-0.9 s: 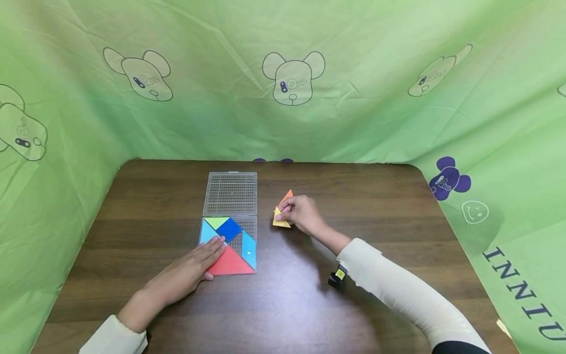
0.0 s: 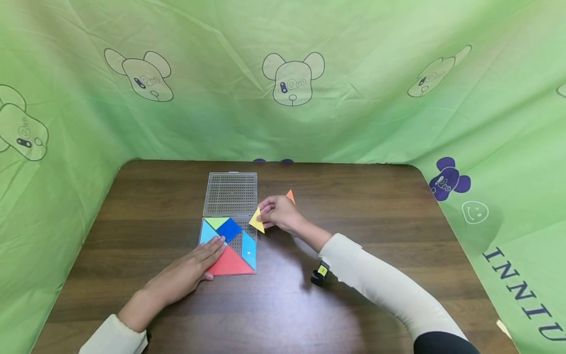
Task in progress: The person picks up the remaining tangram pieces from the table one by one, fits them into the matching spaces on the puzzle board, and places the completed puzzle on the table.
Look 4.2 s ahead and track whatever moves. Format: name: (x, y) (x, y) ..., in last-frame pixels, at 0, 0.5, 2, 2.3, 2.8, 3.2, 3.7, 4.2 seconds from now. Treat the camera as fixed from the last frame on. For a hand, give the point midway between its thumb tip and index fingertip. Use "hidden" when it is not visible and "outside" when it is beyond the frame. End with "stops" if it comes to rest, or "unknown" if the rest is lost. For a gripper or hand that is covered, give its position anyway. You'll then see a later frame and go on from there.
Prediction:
yellow triangle tangram piece: (257, 221) (247, 227) (237, 243) stops
right hand: (262, 217) (251, 220) (242, 236) (243, 236) (242, 233) (242, 231) (277, 205) (289, 203)

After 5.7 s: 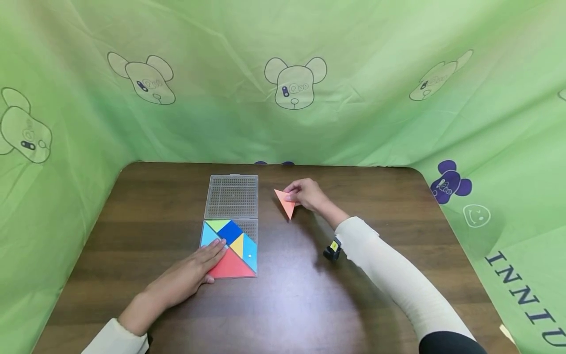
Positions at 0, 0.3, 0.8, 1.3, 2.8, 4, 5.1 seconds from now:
orange triangle tangram piece: (287, 203) (279, 204) (273, 203) (268, 208) (254, 226) (248, 228) (248, 229)
right hand: (290, 197) (285, 199) (277, 200) (271, 204) (254, 223) (248, 226) (248, 224)

